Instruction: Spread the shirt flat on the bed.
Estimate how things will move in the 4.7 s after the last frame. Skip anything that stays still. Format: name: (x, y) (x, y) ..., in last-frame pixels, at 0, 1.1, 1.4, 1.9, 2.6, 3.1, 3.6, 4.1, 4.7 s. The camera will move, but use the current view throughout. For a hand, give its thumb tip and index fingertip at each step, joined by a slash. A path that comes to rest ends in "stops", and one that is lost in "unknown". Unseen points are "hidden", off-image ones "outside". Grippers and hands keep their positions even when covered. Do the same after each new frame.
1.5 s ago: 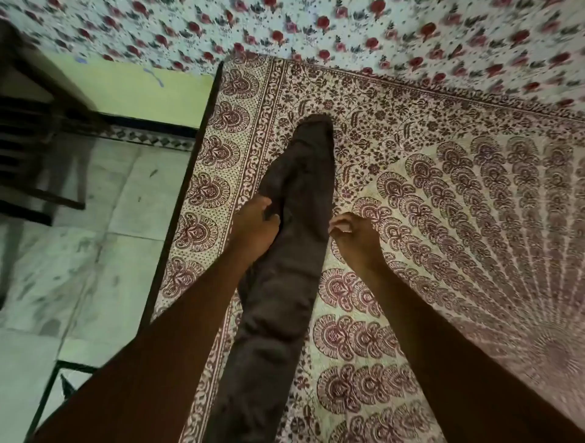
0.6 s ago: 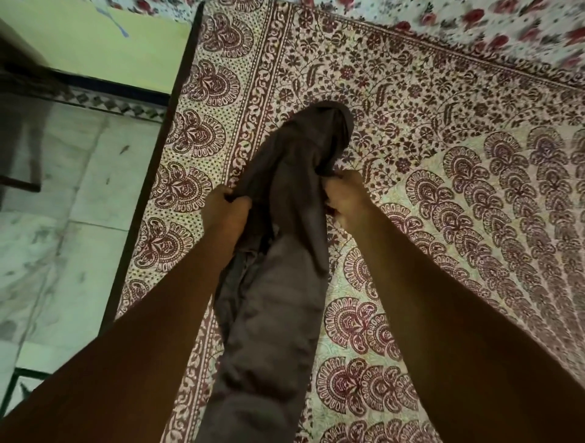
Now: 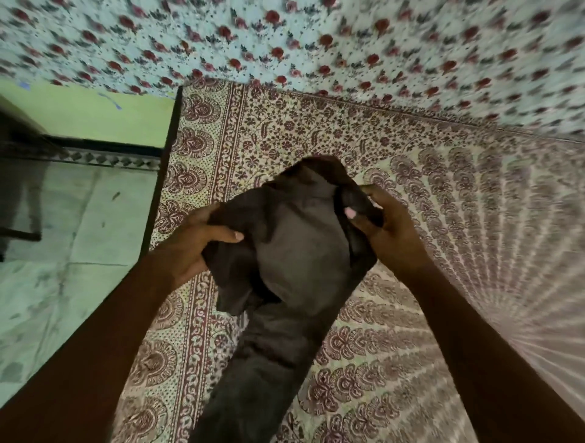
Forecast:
dark brown long-sleeved shirt: (288, 288) hidden hidden hidden hidden hidden hidden outside (479, 345)

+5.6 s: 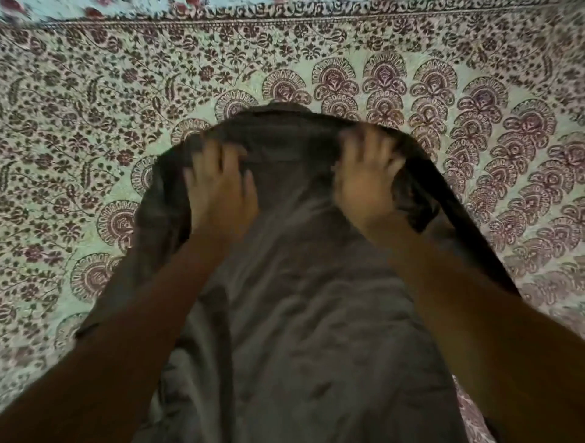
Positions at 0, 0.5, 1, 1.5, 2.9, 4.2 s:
dark brown long-sleeved shirt: (306, 311) (302, 296) (302, 303) (302, 296) (295, 327) (301, 330)
left hand: (249, 176)/(233, 151) (273, 227)/(236, 168) (271, 263)/(244, 224) (262, 354)/(240, 314) outside outside
right hand: (342, 173)/(348, 137) (299, 205)/(310, 167) (288, 292)/(289, 250) (293, 351)/(295, 309) outside outside

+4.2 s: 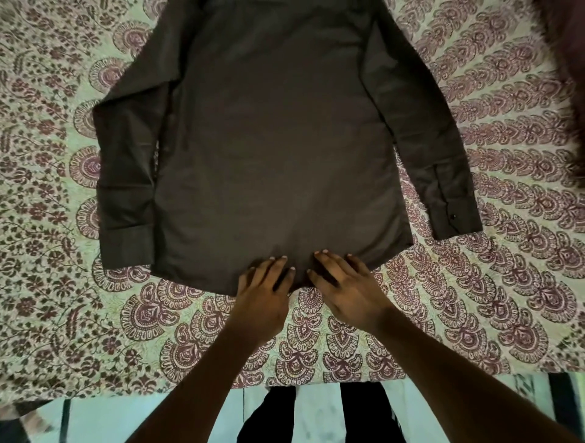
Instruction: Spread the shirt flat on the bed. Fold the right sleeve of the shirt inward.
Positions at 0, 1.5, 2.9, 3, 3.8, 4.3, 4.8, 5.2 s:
dark brown long-sleeved shirt: (279, 128) (279, 128) (341, 66) (347, 64) (322, 80) (282, 103) (296, 88) (341, 70)
left hand: (287, 299)/(288, 273) (366, 246)/(348, 186) (521, 11)/(480, 7) (512, 14)/(471, 11) (443, 30)/(433, 14) (414, 32)/(379, 3) (420, 42)/outside (475, 49)/(454, 8)
right hand: (327, 296)/(316, 272) (398, 201)/(395, 183) outside outside (521, 37)/(514, 21) (403, 32)/outside (480, 31)/(490, 10) (529, 38)/(534, 20)

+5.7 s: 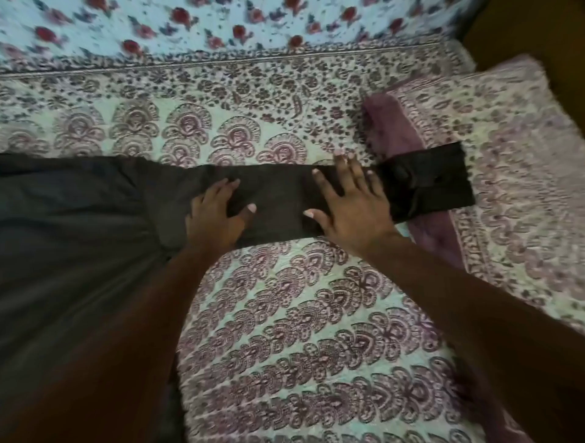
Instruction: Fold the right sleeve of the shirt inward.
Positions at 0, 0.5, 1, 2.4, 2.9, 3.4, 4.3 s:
dark brown long-sleeved shirt: (59, 329) outside outside outside stops
left hand: (257, 207)/(239, 180) (200, 426)/(188, 375) outside outside outside outside outside
right hand: (310, 206)/(320, 169) (127, 262)/(123, 223) (106, 368)/(100, 316) outside outside outside outside

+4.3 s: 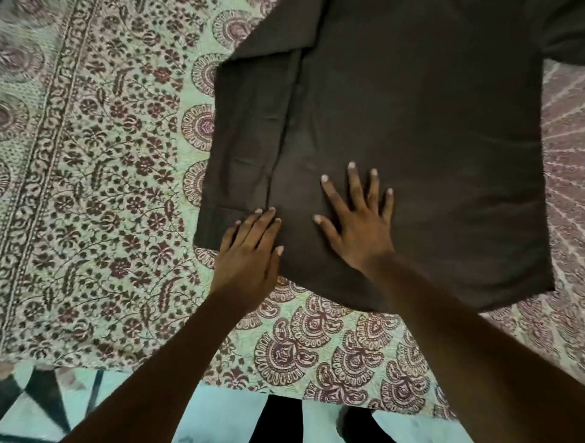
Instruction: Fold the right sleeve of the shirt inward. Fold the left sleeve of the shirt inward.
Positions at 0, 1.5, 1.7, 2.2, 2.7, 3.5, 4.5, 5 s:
dark brown long-sleeved shirt: (411, 123) (411, 123) (411, 123) (395, 119) (376, 114) (371, 115) (371, 106) (326, 74)
left hand: (276, 245)/(275, 216) (267, 67)/(251, 36) (262, 69)/(245, 46) (224, 63)/(216, 62) (213, 49)/(214, 33) (173, 20)/(189, 7) outside/(139, 11) outside
right hand: (319, 217)/(327, 180) (300, 49)/(309, 23) (326, 11)/outside (263, 23)/(275, 66) outside outside (255, 5)/outside outside

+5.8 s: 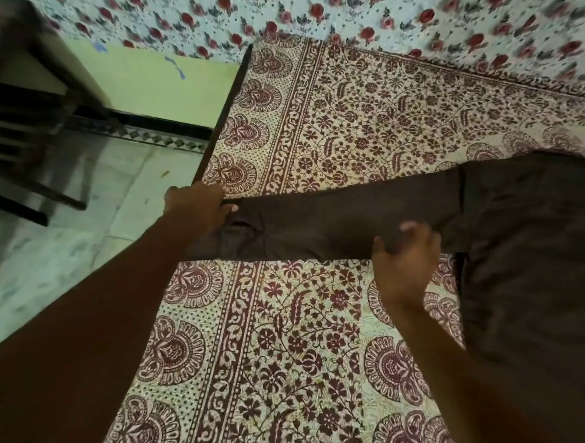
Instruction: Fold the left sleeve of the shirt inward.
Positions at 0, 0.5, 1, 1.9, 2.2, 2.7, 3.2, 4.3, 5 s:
dark brown long-sleeved shirt: (535, 329) (527, 315) (537, 306) outside outside outside (505, 285) (507, 297) outside
left hand: (236, 204)/(215, 199) (263, 242)/(254, 208) (299, 235)/(299, 203) (420, 192)/(416, 172) (402, 177)/(412, 173) (390, 217)/(378, 189) (216, 215)/(207, 199) (243, 241)/(229, 210) (439, 239)/(413, 211)
right hand: (379, 240)/(403, 230) (303, 229)/(304, 199) (345, 205)/(356, 179) (479, 216)/(482, 197) (471, 229)/(488, 207) (428, 204)/(453, 179) (327, 208)/(356, 186) (329, 213)/(348, 190) (466, 236)/(466, 216)

